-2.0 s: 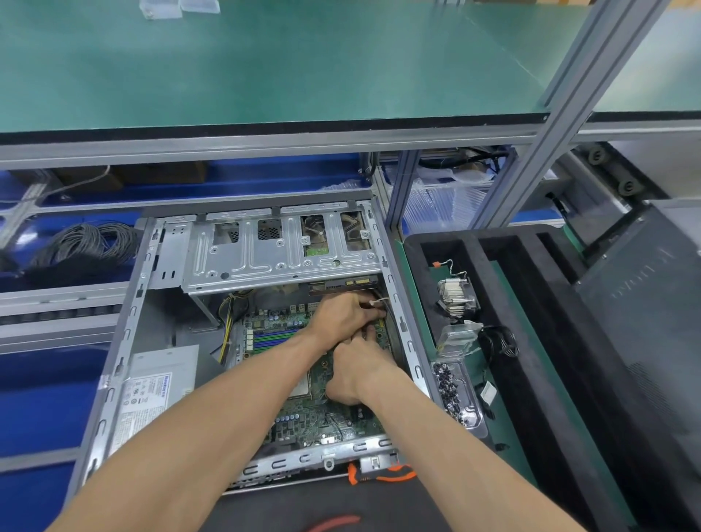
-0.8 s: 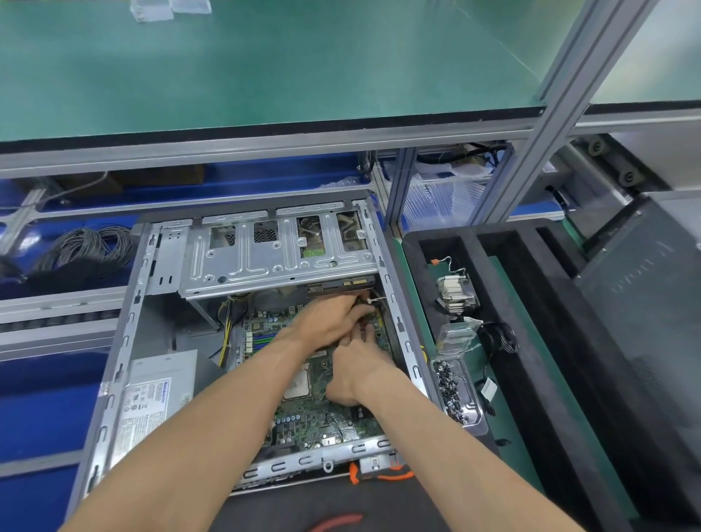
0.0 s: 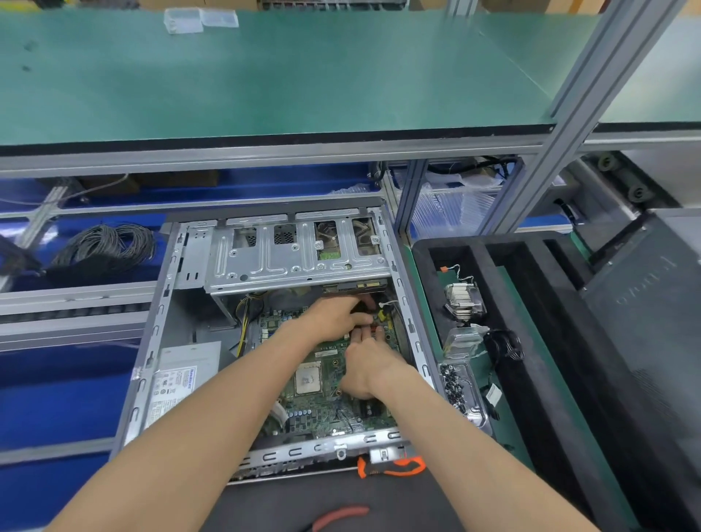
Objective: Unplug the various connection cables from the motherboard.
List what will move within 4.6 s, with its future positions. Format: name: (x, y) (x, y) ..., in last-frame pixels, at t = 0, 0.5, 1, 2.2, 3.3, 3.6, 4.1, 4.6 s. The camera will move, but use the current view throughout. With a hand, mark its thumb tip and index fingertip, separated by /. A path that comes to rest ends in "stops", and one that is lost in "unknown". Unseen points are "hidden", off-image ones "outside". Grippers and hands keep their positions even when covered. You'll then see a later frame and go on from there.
left hand: (372, 313)/(362, 312) (338, 323)/(359, 332) (407, 397)/(403, 386) (413, 409)/(398, 411) (413, 408)/(395, 410) (413, 406)/(399, 408) (412, 406)/(392, 406) (414, 404)/(400, 406)
right hand: (345, 375)/(357, 327) (344, 333)/(348, 333) (375, 282)/(396, 233) stops

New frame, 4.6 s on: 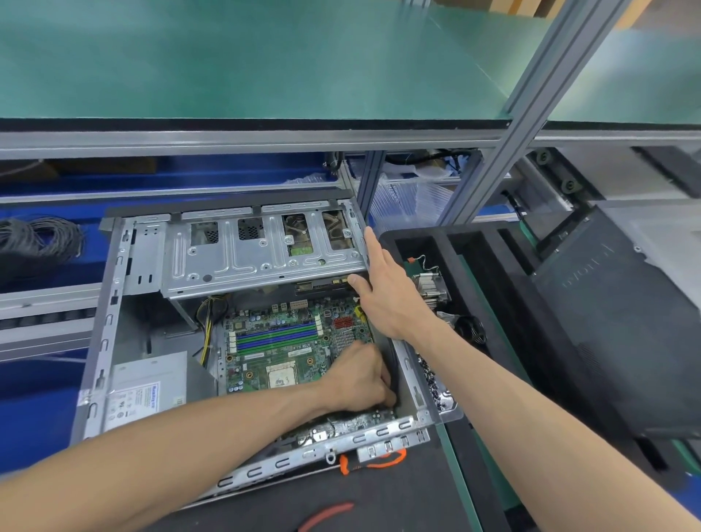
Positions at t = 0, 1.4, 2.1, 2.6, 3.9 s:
left hand: (393, 396)/(381, 400) (334, 331)/(339, 325) (229, 321)/(233, 322) (235, 319)/(220, 320) (225, 324)/(223, 333)
right hand: (352, 275)/(368, 223) (347, 274)/(367, 222) (355, 293)/(340, 257) (328, 320)/(336, 309) (326, 306)/(337, 323)

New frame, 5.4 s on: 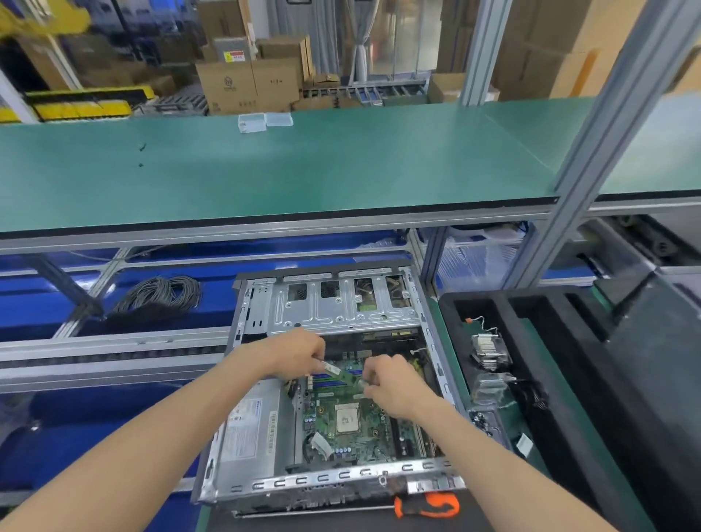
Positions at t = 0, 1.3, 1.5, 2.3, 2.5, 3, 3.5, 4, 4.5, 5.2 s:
green RAM stick: (344, 375) (475, 334) (461, 342) (457, 361) stops
left hand: (321, 363)/(314, 366) (445, 320)/(439, 290) (443, 321)/(438, 292) (431, 310)/(431, 284) (402, 312)/(405, 297) (340, 392)/(343, 386) (330, 409)/(337, 404) (327, 398)/(339, 399) (333, 415)/(340, 400) (344, 429)/(338, 405)
right hand: (365, 381)/(366, 380) (483, 336)/(485, 338) (471, 350)/(473, 354) (450, 315)/(458, 321) (434, 310)/(443, 316) (375, 401)/(375, 389) (357, 431)/(363, 392) (357, 404)/(365, 391) (356, 378)/(372, 377) (377, 387)/(375, 379)

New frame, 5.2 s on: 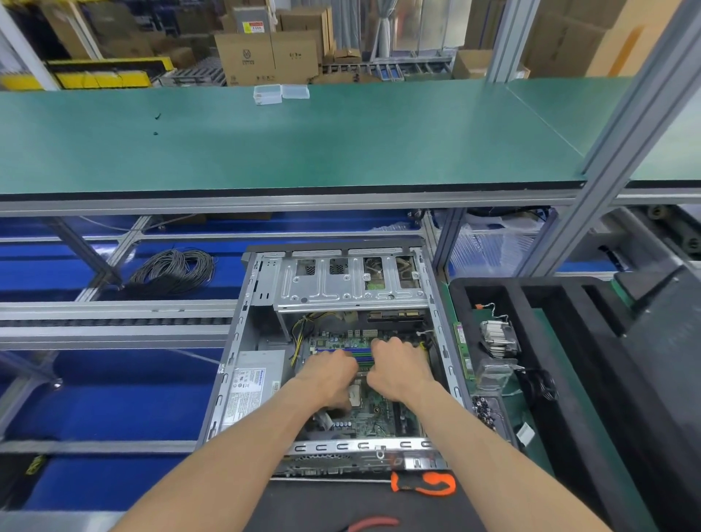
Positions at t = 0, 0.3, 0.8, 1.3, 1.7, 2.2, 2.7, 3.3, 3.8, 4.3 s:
square CPU chip: (355, 394) (355, 394) (352, 382) (373, 322) (435, 291) (468, 295) (460, 308) (457, 310) (464, 306) hidden
left hand: (345, 404)/(341, 381) (344, 404)/(341, 381) (344, 397)/(339, 368) (373, 326)/(373, 331) (427, 295)/(427, 293) (447, 292)/(450, 268) (444, 291)/(454, 272) (443, 290)/(452, 273) (441, 293)/(433, 256) (387, 327)/(386, 293)
right hand: (380, 365)/(379, 357) (378, 368)/(379, 358) (383, 361)/(374, 350) (372, 327)/(374, 325) (437, 292)/(441, 300) (474, 292)/(478, 293) (470, 304)/(472, 304) (464, 306)/(474, 302) (466, 293)/(470, 287) (426, 308)/(430, 302)

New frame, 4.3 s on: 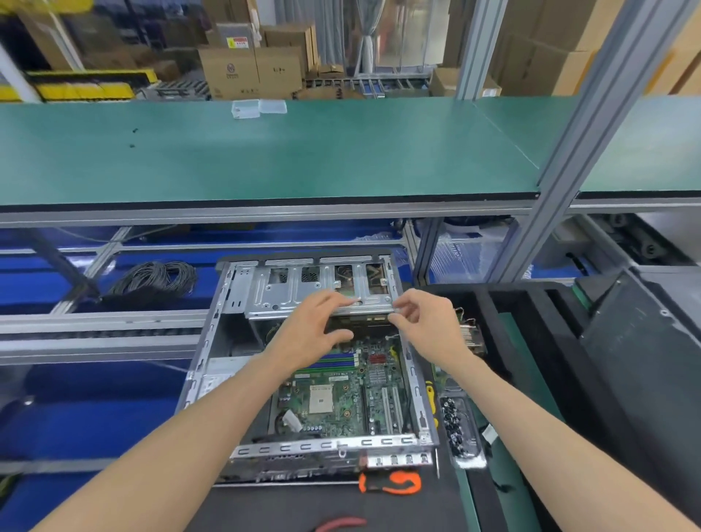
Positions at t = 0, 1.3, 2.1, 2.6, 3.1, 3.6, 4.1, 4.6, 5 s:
left hand: (353, 330)/(352, 298) (288, 364)/(302, 363) (288, 367)/(301, 366) (288, 366)/(301, 366) (290, 368)/(301, 368) (315, 377)/(320, 377) (325, 467)/(319, 464) outside/(311, 514) (323, 504)/(318, 501)
right hand: (390, 312)/(394, 306) (358, 401)/(326, 398) (337, 416)/(344, 410) (357, 394)/(350, 386) (340, 379)/(336, 387) (324, 384)/(323, 385) (338, 455)/(343, 451) (352, 501)/(351, 493) (350, 494)/(356, 509)

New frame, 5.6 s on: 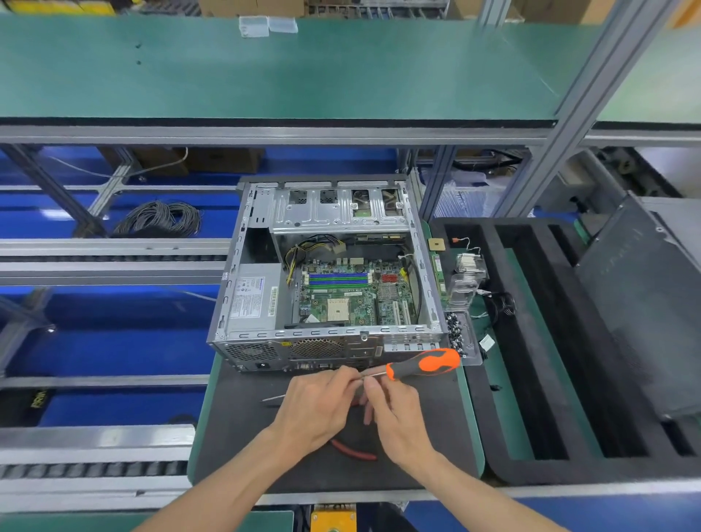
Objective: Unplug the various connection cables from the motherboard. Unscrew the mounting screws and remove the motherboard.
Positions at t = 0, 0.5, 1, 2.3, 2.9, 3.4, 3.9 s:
long orange-handled screwdriver: (391, 371) (399, 244) (389, 146) (286, 164) (290, 171) stops
left hand: (355, 379)/(355, 378) (368, 273)/(363, 277) (339, 228)/(338, 227) (287, 267)/(285, 274) (287, 270)/(285, 273) stops
right hand: (369, 372)/(358, 389) (373, 254)/(363, 273) (372, 159)/(365, 187) (293, 179)/(283, 179) (292, 185)/(288, 189) (290, 185)/(288, 190) (286, 184)/(290, 195)

